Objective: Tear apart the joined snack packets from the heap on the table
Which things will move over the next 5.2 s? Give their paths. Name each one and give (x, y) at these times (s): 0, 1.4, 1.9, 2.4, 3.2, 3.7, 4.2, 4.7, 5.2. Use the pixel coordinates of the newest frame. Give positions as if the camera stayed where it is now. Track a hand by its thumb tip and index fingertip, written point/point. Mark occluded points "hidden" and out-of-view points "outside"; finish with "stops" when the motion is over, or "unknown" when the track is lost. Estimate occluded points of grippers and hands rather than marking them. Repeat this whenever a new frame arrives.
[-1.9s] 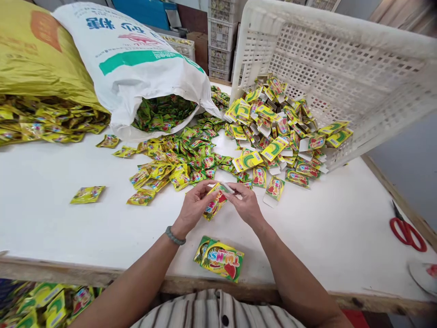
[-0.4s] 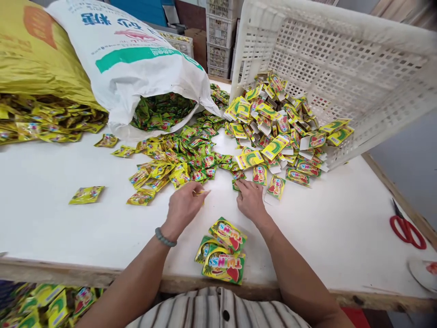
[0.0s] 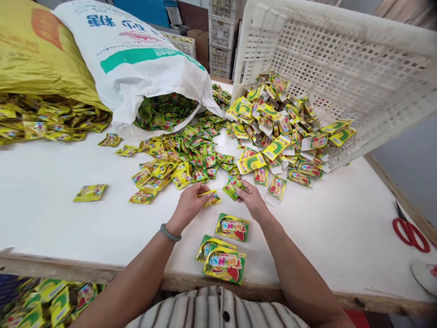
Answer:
yellow-green Twins snack box: (277, 189) (277, 189) (263, 191) (219, 191) (221, 193) (224, 200) (221, 203) (219, 199) (221, 193)
small yellow snack packet: (211, 198) (229, 199) (261, 182) (228, 183) (235, 185) (239, 187) (237, 188) hidden hidden
small green snack packet: (233, 188) (233, 192) (260, 179) (229, 181) (235, 184) (240, 186) (238, 188) hidden hidden
left hand: (217, 193)/(210, 194) (229, 196)/(221, 181) (225, 190)/(220, 190) (220, 190)/(216, 185) (221, 193)/(220, 181) (228, 201)/(230, 195) (229, 202)/(229, 196) (227, 194)/(224, 189) (221, 185)/(218, 178)
right hand: (233, 187)/(231, 185) (230, 192)/(232, 194) (258, 180)/(261, 182) (225, 198)/(227, 193) unknown

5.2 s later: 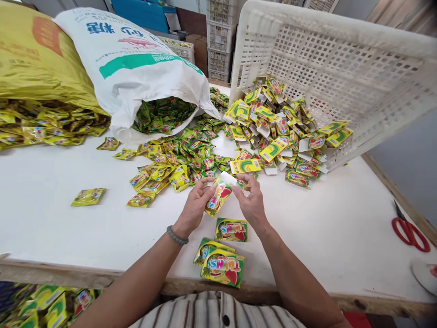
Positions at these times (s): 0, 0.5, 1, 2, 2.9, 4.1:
yellow-green Twins snack box: (219, 195) (219, 200) (215, 204) (217, 208) (211, 207) (235, 236)
yellow-green Twins snack box: (245, 166) (245, 166) (245, 166) (245, 166) (245, 166) (203, 181)
left hand: (219, 187)/(217, 181) (226, 199)/(222, 182) (221, 195)/(211, 183) (222, 195)/(219, 188) (218, 189)/(214, 184) (198, 172)/(209, 174)
right hand: (230, 188)/(232, 180) (229, 190)/(228, 195) (225, 194)/(221, 191) (227, 193)/(224, 192) (221, 197)/(217, 194) (212, 173)/(206, 173)

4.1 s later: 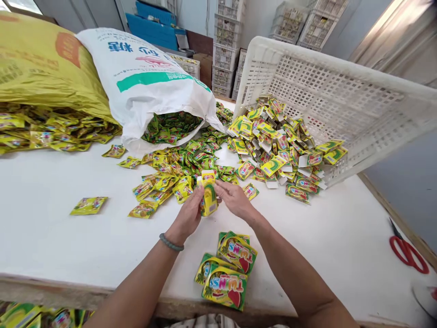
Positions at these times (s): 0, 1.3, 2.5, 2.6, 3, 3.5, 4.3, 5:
yellow-green Twins snack box: (208, 193) (221, 215) (218, 215) (218, 214) (220, 216) (222, 208) (217, 219) (212, 218)
small yellow and green snack packets: (218, 190) (240, 203) (231, 195) (231, 195) hidden hidden hidden hidden
left hand: (206, 184)/(214, 186) (229, 207)/(225, 202) (226, 204)/(224, 196) (225, 204)/(223, 196) (227, 205)/(224, 197) (227, 204)/(223, 190) (225, 204)/(215, 196) (219, 202)/(213, 196)
right hand: (218, 185)/(212, 185) (245, 197)/(241, 196) (232, 198)/(235, 201) (233, 198)/(234, 200) (227, 202)/(223, 212) (232, 199)/(228, 192) (225, 204)/(225, 204) (222, 210)/(218, 203)

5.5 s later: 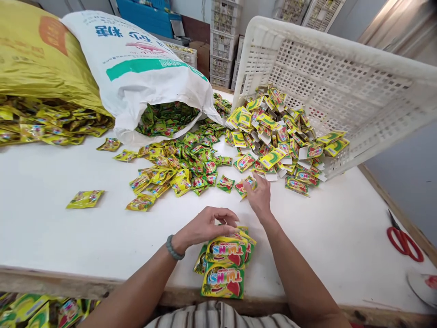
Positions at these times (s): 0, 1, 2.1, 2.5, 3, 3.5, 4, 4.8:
yellow-green Twins snack box: (245, 186) (162, 177) (209, 196) (217, 201) (209, 187) (219, 211) (211, 207) (223, 208)
small yellow snack packet: hidden (191, 180) (242, 180) (227, 186) (243, 183) (226, 181) (241, 188) (240, 192)
small green snack packet: (225, 183) (225, 183) (225, 183) (225, 183) (225, 183) (226, 187) (237, 194) (240, 198)
left hand: (237, 229)/(239, 224) (168, 171)/(160, 171) (212, 188)/(211, 184) (224, 199)/(222, 191) (217, 197)/(212, 182) (225, 213)/(218, 201) (219, 200)/(213, 195) (229, 202)/(228, 201)
right hand: (242, 183)/(247, 174) (190, 177)/(188, 174) (238, 179)/(241, 175) (223, 188)/(227, 184) (240, 179)/(243, 181) (223, 183)/(227, 178) (239, 193)/(239, 190) (237, 196)/(237, 194)

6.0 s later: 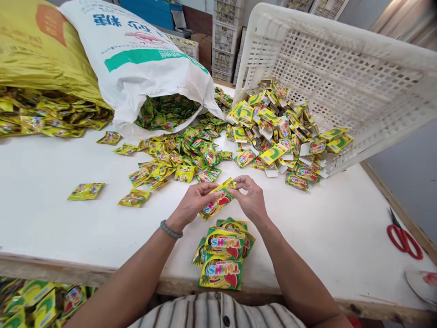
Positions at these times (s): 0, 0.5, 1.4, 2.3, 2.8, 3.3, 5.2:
yellow-green Twins snack box: (200, 252) (200, 252) (200, 252) (200, 252) (200, 252) (200, 252) (220, 266)
yellow-green Twins snack box: (216, 201) (215, 192) (213, 204) (208, 205) (222, 242) (236, 242) hidden
left hand: (225, 193)/(224, 189) (219, 183)/(212, 174) (220, 189)/(212, 183) (216, 187)/(210, 183) (239, 218)/(238, 211) (244, 259)/(247, 224) unknown
right hand: (228, 189)/(233, 183) (228, 185)/(231, 177) (222, 191)/(220, 188) (216, 198)/(213, 186) (255, 175)/(247, 177) (255, 175)/(249, 182) (208, 274)/(200, 250)

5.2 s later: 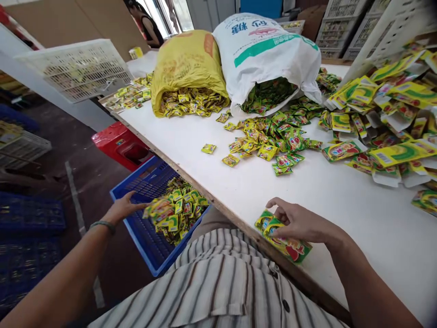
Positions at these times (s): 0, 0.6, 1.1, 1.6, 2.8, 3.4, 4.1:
yellow-green Twins snack box: (283, 236) (225, 204) hidden hidden hidden hidden hidden
small yellow snack packet: (231, 160) (231, 160) (231, 160) (247, 167) (295, 169) (303, 175) (307, 176)
small green snack packet: (283, 169) (283, 169) (279, 166) (285, 173) (325, 176) (306, 181) (305, 185)
right hand: (274, 231)/(270, 212) (259, 193)/(256, 189) (282, 155)/(285, 145) (283, 172)/(282, 159) (324, 173)/(328, 173) (305, 173)/(303, 180) (319, 168)/(318, 176)

